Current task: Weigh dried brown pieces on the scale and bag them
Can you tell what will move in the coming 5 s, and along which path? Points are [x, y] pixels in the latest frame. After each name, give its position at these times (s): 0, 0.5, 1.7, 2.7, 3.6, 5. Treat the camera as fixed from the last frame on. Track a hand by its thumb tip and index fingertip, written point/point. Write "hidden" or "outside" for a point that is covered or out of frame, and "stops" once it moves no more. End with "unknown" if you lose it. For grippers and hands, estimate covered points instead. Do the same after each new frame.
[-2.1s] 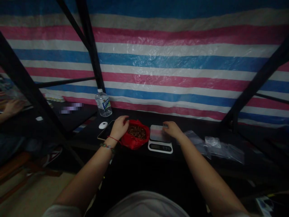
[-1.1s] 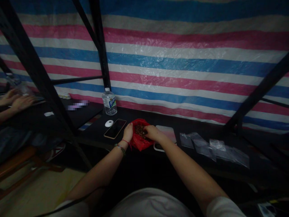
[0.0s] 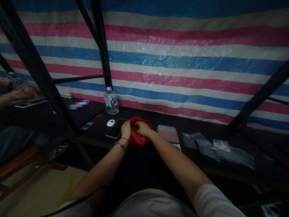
right hand: [137, 130]/[134, 127] [136, 130]/[132, 128] [140, 131]/[137, 126] [138, 130]/[136, 128] [137, 130]/[134, 126] [138, 129]/[138, 121]

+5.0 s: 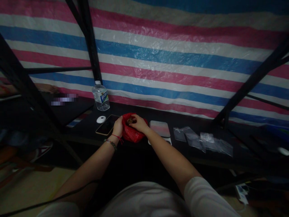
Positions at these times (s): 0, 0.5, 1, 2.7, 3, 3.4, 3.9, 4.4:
red plastic bag of dried pieces: [133, 129] [135, 129] [137, 128] hidden [137, 129] [140, 129] stops
large dried brown piece: [131, 121] [138, 119] [164, 124] [161, 126] stops
right hand: [130, 125]/[130, 117] [136, 122]/[137, 116] [161, 126]/[162, 122] [193, 138]/[177, 128] [174, 187]/[166, 186] [170, 157]/[164, 155] [173, 136]/[173, 134] [177, 133]/[175, 133]

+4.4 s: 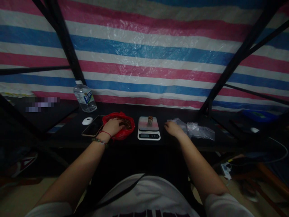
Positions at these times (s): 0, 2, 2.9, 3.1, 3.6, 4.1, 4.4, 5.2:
handful of small dried brown pieces: hidden hidden hidden [124, 117] [144, 119] [146, 120] [146, 121] [145, 123]
left hand: [125, 125]/[123, 122] [123, 123]/[124, 119] [121, 120]/[124, 121] [123, 120]/[125, 121] [144, 121]/[145, 122] [146, 125]/[147, 119] [145, 123]/[147, 117] [135, 123]/[137, 121]
right hand: [165, 126]/[164, 126] [160, 123]/[157, 123] stops

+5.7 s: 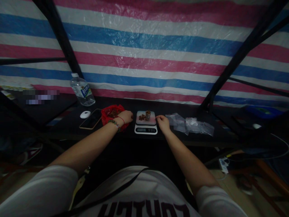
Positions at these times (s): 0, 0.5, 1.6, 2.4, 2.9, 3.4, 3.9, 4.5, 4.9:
large dried brown piece: [148, 115] [148, 115] [148, 115] [148, 115] [148, 115] [148, 115] [149, 114] [143, 113] [141, 114]
small clear zip bag: [170, 119] [169, 119] [138, 111] [138, 117] [138, 122] [135, 120] [133, 117] stops
left hand: [132, 120]/[132, 120] [118, 116]/[120, 115] [135, 111]/[136, 114] [136, 119]/[135, 122] [140, 129]/[142, 116] [138, 127]/[139, 117] [138, 121]/[135, 116] [139, 120]/[136, 113] [141, 119]/[138, 114]
right hand: [158, 118]/[155, 118] [167, 116]/[167, 114] [145, 113]/[140, 112] [143, 119]/[141, 119] [138, 123]/[138, 118] [140, 119]/[138, 118] [147, 117]/[150, 111] [141, 117]/[143, 111] [142, 117]/[139, 111]

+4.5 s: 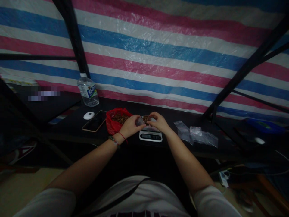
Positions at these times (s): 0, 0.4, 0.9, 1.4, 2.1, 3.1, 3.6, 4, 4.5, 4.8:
left hand: [146, 126]/[142, 118] [148, 125]/[144, 120] [148, 124]/[144, 119] [144, 122]/[142, 119] [141, 119]/[139, 117] [145, 124]/[143, 122] stops
right hand: [148, 122]/[149, 117] [149, 123]/[147, 117] [150, 122]/[148, 111] [166, 124]/[166, 117] [145, 124]/[143, 120] [149, 123]/[145, 123] [148, 118]/[146, 116] [146, 120]/[142, 118] [145, 118]/[140, 117] [151, 123]/[149, 118]

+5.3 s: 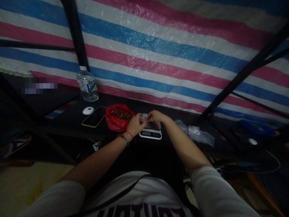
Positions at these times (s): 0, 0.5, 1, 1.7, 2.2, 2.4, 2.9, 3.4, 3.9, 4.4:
small clear zip bag: [143, 119] [143, 119] [143, 119] [143, 118] [142, 118] [142, 119] [142, 119] [142, 119] [148, 121] [150, 130]
left hand: [146, 121]/[143, 116] [146, 122]/[143, 116] [146, 122]/[144, 117] [145, 121]/[143, 115] [145, 121]/[142, 115] [145, 121]/[142, 115] [145, 121]/[143, 115] [145, 122]/[144, 117] [151, 124]/[149, 114] [153, 137]/[153, 132]
right hand: [149, 121]/[147, 120] [149, 119]/[148, 120] [145, 116]/[144, 116] [144, 113]/[143, 113] [149, 120]/[147, 120] [150, 122]/[148, 122] [150, 119]/[147, 118] [143, 119]/[140, 118] [149, 122]/[146, 120] [156, 126]/[154, 123]

